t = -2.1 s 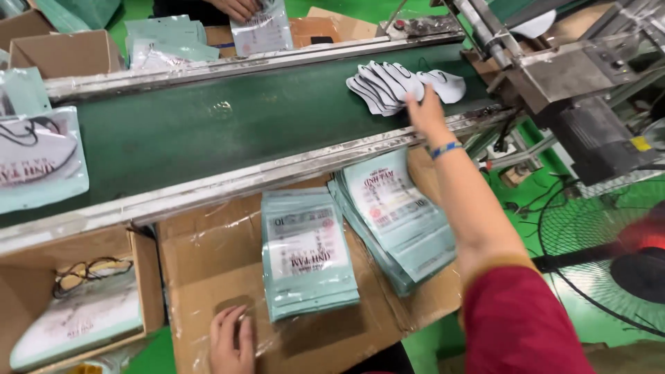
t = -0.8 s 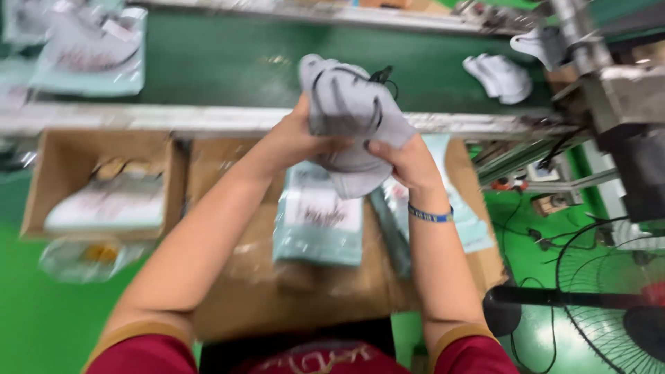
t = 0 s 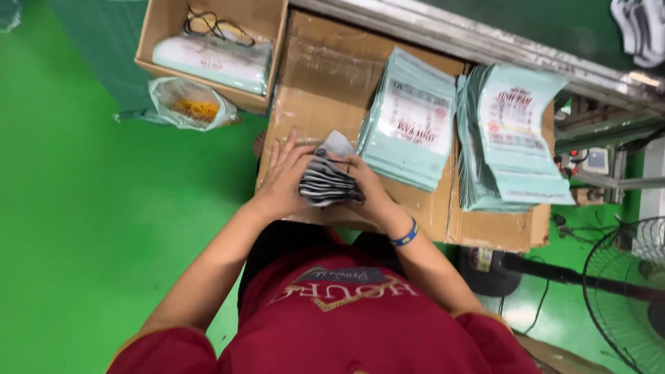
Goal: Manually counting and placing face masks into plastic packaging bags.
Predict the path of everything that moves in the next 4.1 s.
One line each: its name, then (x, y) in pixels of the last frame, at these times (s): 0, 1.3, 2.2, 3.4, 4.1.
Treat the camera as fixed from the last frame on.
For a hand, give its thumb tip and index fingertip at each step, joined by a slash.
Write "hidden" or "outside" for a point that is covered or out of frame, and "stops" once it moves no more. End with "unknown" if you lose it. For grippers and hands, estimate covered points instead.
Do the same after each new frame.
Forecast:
stack of grey face masks: (328, 177) (329, 188) (405, 219) (388, 165) (407, 238)
teal printed plastic bag: (412, 123) (412, 123) (418, 124) (459, 130) (420, 226)
left hand: (321, 207)/(318, 155) (319, 191)/(314, 141) (376, 211)/(382, 181) (377, 150)/(375, 137) (383, 222)/(398, 209)
right hand: (337, 202)/(329, 165) (331, 208)/(331, 168) (412, 167)/(414, 164) (417, 143)/(421, 126) (381, 240)/(394, 202)

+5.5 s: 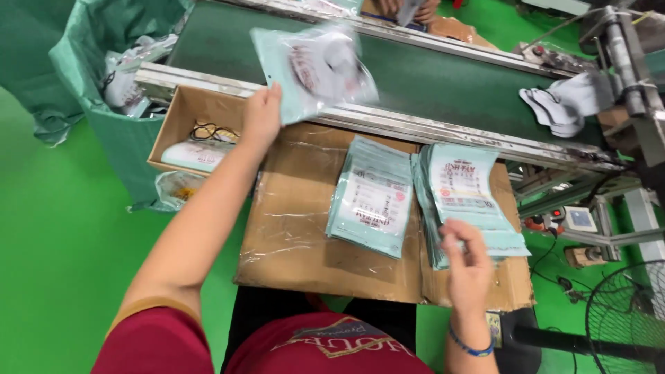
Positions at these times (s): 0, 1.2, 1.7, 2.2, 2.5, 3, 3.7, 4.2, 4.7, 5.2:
stack of grey face masks: (327, 68) (214, 22) (214, 22) (214, 22) (214, 22) (214, 22) (214, 22) (214, 22) hidden hidden
teal printed plastic bag: (314, 71) (312, 27) (312, 27) (312, 27) (312, 27) (312, 27) (312, 27) (312, 27) hidden hidden
stack of grey face masks: (554, 109) (554, 109) (554, 109) (554, 109) (554, 109) (414, 75) (419, 95) (309, 238) (324, 227) (341, 268)
left hand: (287, 106)/(287, 123) (331, 224)/(326, 208) (324, 227)/(323, 212) (323, 228)/(321, 213) (320, 228)/(320, 213) (389, 101)/(365, 98) (415, 126)/(409, 82) (313, 256)/(306, 214) (298, 269)/(299, 220) (309, 275)/(328, 250)
right hand: (446, 242)/(447, 232) (393, 252)/(411, 233) (397, 258)/(413, 237) (475, 184)/(498, 161) (498, 134)/(522, 125) (419, 102)/(427, 102) (441, 113)/(430, 110) (314, 252)/(311, 224) (327, 263)/(319, 245) (389, 243)/(389, 235)

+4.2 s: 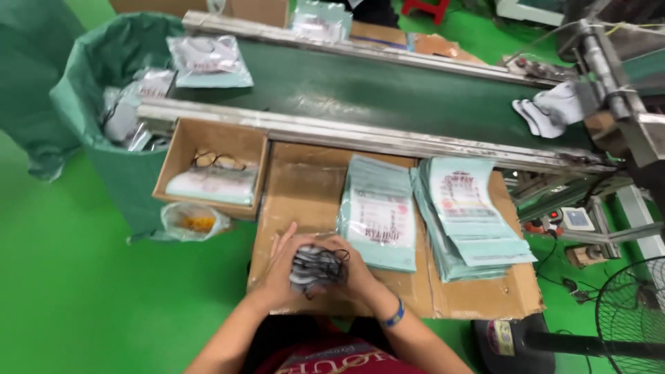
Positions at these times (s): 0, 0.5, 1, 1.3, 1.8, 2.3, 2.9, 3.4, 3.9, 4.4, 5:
stack of grey face masks: (316, 268) (331, 257) (350, 298) (378, 318) (378, 320) (374, 322) (344, 261) (361, 298) (384, 326) (398, 332) (343, 127)
teal printed plastic bag: (379, 220) (379, 220) (379, 220) (382, 223) (381, 221) (387, 233) (383, 241) (373, 284) (391, 309) (402, 318) (332, 119)
left hand: (318, 282)/(309, 240) (306, 299)/(303, 249) (316, 303)/(334, 276) (371, 319)/(372, 303) (375, 320)/(377, 305) (369, 313)/(375, 287) (354, 254)/(350, 244) (382, 301)/(385, 295) (385, 305)/(381, 288) (389, 309)/(374, 301) (281, 150)/(288, 159)
right hand: (319, 277)/(315, 250) (333, 289)/(325, 271) (394, 263)/(393, 255) (387, 259)/(391, 255) (383, 254)/(379, 240) (386, 251)/(375, 245) (361, 260)/(363, 238) (375, 299)/(376, 264) (407, 285)/(404, 276) (433, 291)/(430, 282) (481, 262)/(478, 247)

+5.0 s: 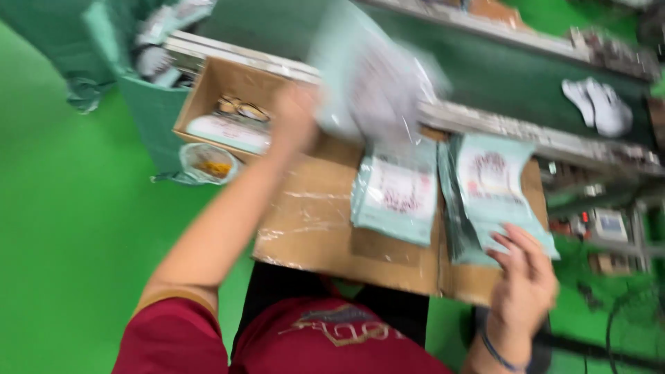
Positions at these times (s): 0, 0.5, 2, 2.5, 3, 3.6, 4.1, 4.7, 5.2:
stack of grey face masks: (384, 88) outside stops
teal printed plastic bag: (374, 78) outside stops
stack of grey face masks: (597, 106) (597, 106) (597, 106) (597, 106) (597, 106) (597, 106) (536, 74) (437, 46) (459, 50)
left hand: (318, 103)/(323, 113) (367, 198)/(355, 171) unknown
right hand: (509, 246)/(507, 230) (415, 226)/(435, 210) (407, 227)/(428, 207) (408, 227)/(428, 208) (410, 224)/(431, 204) (440, 218)/(461, 188) (543, 86)/(554, 94) (443, 76)/(449, 71) (527, 77)/(487, 82)

